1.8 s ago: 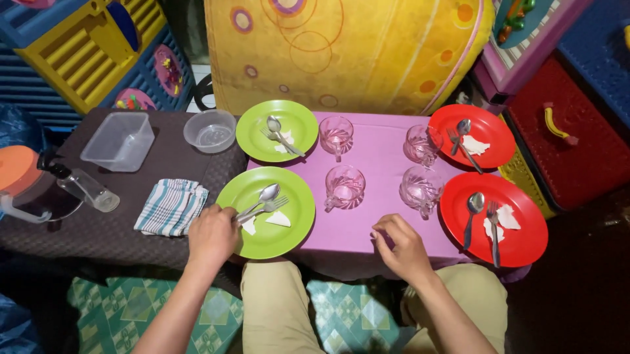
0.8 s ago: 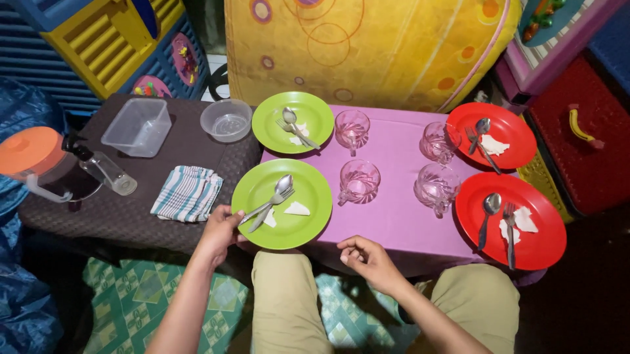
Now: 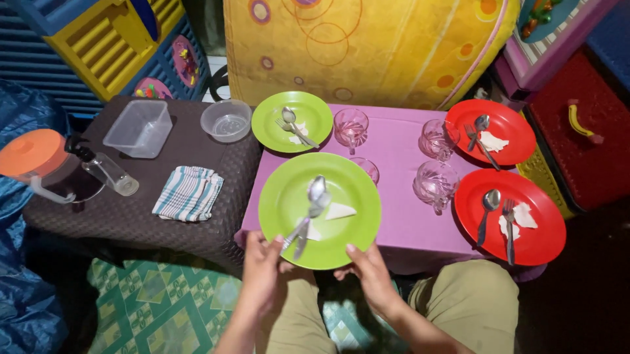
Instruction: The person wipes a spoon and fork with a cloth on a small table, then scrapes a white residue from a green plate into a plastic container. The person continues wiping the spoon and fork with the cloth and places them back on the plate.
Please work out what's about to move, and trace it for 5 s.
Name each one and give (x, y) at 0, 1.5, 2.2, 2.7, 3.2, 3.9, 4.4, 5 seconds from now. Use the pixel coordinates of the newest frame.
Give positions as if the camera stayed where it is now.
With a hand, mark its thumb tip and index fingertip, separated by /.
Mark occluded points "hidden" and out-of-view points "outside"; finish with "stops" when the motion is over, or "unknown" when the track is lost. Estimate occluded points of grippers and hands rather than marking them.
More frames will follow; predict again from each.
green plate: (320, 209) (372, 231) (377, 240) (378, 239) (378, 232) (372, 224) (346, 203) (222, 133)
metal spoon: (309, 208) (371, 229) (365, 236) (367, 235) (369, 227) (365, 220) (344, 205) (260, 115)
metal fork: (309, 218) (380, 252) (376, 241) (355, 245) (352, 242) (354, 246) (333, 225) (221, 157)
triangular white scrap: (340, 210) (407, 247) (413, 254) (412, 254) (394, 239) (388, 226) (364, 207) (248, 132)
small white scrap: (313, 232) (366, 251) hidden hidden hidden (366, 245) (347, 225) (239, 151)
left hand: (278, 236)/(277, 237) (355, 275)/(354, 268) (364, 280)/(356, 259) (359, 273)/(357, 254) (359, 263)/(360, 247) (361, 251)/(359, 238) (339, 236)/(330, 218) (230, 161)/(215, 160)
right hand: (349, 247)/(349, 233) (364, 274)/(381, 256) (373, 271)/(379, 262) (368, 270)/(366, 258) (373, 268)/(362, 251) (386, 248)/(381, 238) (359, 235)/(363, 223) (278, 148)/(279, 142)

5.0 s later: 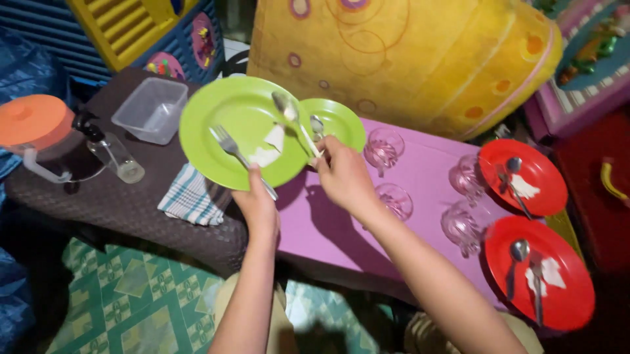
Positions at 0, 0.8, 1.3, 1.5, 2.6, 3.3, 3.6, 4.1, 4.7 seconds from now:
green plate: (246, 133) (206, 123) stops
metal spoon: (298, 125) (254, 119) (249, 122) (250, 119) (258, 115) (243, 134) (252, 125) (265, 111) (268, 109)
metal fork: (241, 159) (208, 143) stops
triangular white scrap: (276, 137) (231, 128) (228, 119) (230, 117) (247, 102) (264, 119) stops
small white scrap: (264, 156) (227, 143) (231, 143) (233, 143) (230, 143) (227, 140) (236, 124) (240, 110) (252, 123)
left hand: (252, 166)/(233, 161) (219, 145)/(195, 152) (224, 146)/(198, 155) (226, 144)/(199, 154) (224, 145)/(197, 153) stops
right hand: (314, 165)/(315, 157) (275, 131)/(274, 131) (269, 132)/(268, 132) (268, 131)/(268, 130) (276, 127)/(274, 129) (265, 142)/(263, 142) (272, 135)/(270, 137) (281, 121)/(280, 121) (281, 120)/(280, 121)

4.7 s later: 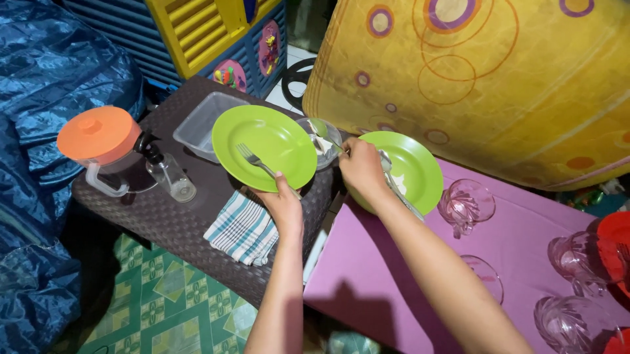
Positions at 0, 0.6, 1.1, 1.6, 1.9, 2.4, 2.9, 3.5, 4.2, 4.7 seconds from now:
green plate: (264, 148) (290, 149) (354, 280) (360, 296) stops
metal spoon: (330, 139) (340, 159) (408, 313) (402, 323) (405, 319) (406, 322) (414, 338) stops
metal fork: (263, 165) (282, 171) (332, 292) (342, 305) (347, 302) (353, 300) stops
white and teal striped cloth: (241, 229) (241, 229) (241, 229) (241, 229) (241, 229) (241, 229) (241, 229) (251, 218) (456, 276) (577, 335)
left hand: (276, 176)/(248, 180) (292, 180)/(270, 174) (339, 317)/(310, 276) (345, 327)/(314, 300) (349, 321)/(317, 303) (356, 324)/(316, 303) (299, 297)/(265, 281) (229, 229)/(215, 226) (433, 297)/(411, 253) outside/(556, 351)
right hand: (343, 154)/(341, 153) (351, 185)/(353, 178) (400, 316)/(394, 296) (393, 319)/(388, 307) (393, 315)/(388, 305) (392, 321)/(388, 310) outside outside outside/(494, 287) (559, 345)/(577, 318)

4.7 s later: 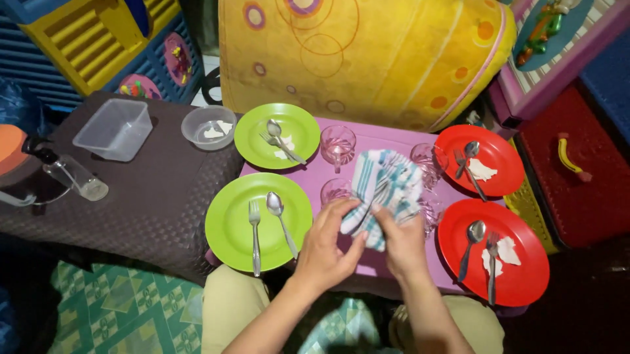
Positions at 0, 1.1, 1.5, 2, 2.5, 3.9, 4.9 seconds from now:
metal spoon: (282, 221) (299, 171) (360, 179) (361, 189) (366, 186) (382, 191) (380, 214)
white and teal striped cloth: (384, 195) (417, 180) (352, 196) (365, 194) (368, 207) (463, 185) (392, 204)
left hand: (365, 234)/(360, 203) (298, 200)/(300, 186) (346, 231)/(346, 233) (350, 218)/(357, 231) (354, 221)/(355, 233) (361, 217)/(367, 236) (377, 238)/(391, 232)
right hand: (369, 202)/(380, 183) (411, 192)/(431, 183) (355, 210)/(354, 188) (368, 212)/(367, 181) (387, 235)/(366, 192) (459, 190)/(469, 166) (392, 196)/(397, 180)

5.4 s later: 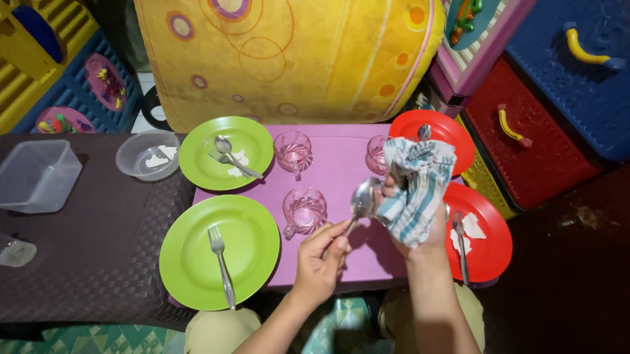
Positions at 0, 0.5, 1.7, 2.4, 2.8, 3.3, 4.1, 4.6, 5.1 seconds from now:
metal spoon: (356, 214) (357, 218) (336, 210) (357, 216) (344, 216) (353, 207) (337, 201) (360, 196) (356, 197)
white and teal striped cloth: (415, 189) (370, 206) (347, 216) (366, 208) (348, 214) (430, 182) (342, 221) (361, 213) (360, 214)
left hand: (344, 241)/(352, 222) (351, 247)/(362, 231) (342, 240)/(341, 220) (345, 247)/(348, 256) (347, 239)/(351, 225) (346, 235)/(347, 215) (347, 239)/(345, 239) (359, 244)/(367, 233) (350, 255)/(365, 252)
right hand: (387, 187)/(379, 163) (355, 205)/(359, 200) (358, 218)/(384, 177) (375, 196)/(376, 197) (350, 201)/(355, 191) (434, 174)/(433, 162) (341, 216)/(341, 205) (364, 202)/(364, 198) (363, 201)/(359, 195)

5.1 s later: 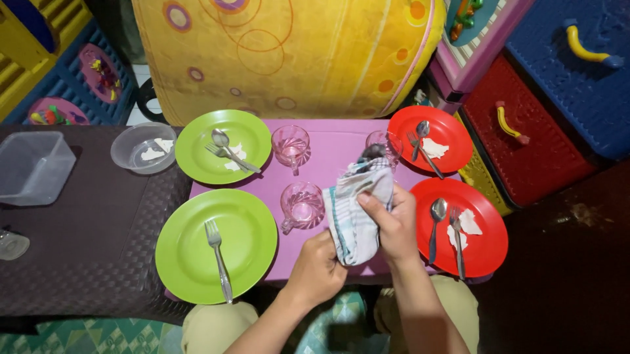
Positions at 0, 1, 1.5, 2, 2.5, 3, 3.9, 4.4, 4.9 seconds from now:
metal spoon: (354, 192) (297, 204) (284, 191) (331, 199) (335, 210) (334, 208) (351, 219) (337, 195) (330, 193)
white and teal striped cloth: (357, 209) (328, 250) (387, 190) (406, 187) (346, 214) (342, 213) (399, 187) (376, 193) (332, 194)
left hand: (347, 250)/(363, 247) (298, 205)/(304, 213) (284, 201)/(294, 200) (330, 220)/(331, 202) (354, 233)/(355, 231) (340, 230)/(344, 232) (348, 230)/(354, 220) (331, 220)/(335, 202) (330, 228)/(331, 247)
right hand: (361, 196)/(357, 190) (318, 247)/(333, 239) (389, 181)/(388, 184) (425, 173)/(408, 156) (346, 202)/(353, 192) (340, 205)/(344, 190) (404, 176)/(409, 173) (393, 199)/(414, 176) (328, 216)/(362, 165)

